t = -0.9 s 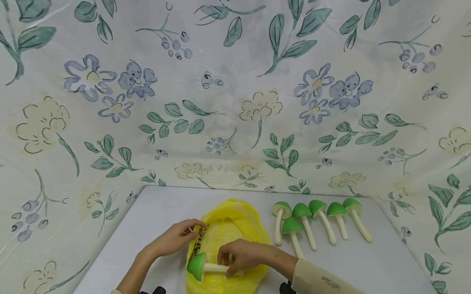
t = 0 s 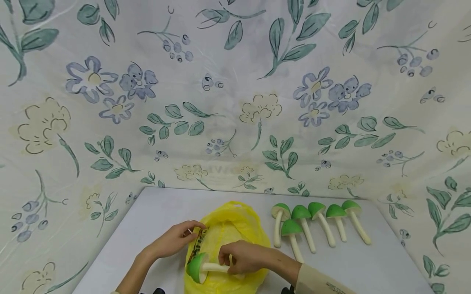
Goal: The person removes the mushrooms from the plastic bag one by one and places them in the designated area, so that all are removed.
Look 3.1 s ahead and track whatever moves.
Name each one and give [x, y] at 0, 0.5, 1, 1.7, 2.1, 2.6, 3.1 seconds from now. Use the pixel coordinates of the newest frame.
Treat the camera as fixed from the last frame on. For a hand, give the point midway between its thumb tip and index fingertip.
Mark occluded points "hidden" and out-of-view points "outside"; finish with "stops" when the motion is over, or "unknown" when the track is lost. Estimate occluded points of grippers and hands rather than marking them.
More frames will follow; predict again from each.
green-capped toy mushroom: [211, 267] [222, 253] [238, 241] [268, 238] [290, 238] [319, 236] [328, 240]
right hand: [213, 267] [224, 255] [239, 245] [266, 245] [289, 246] [315, 244] [322, 249]

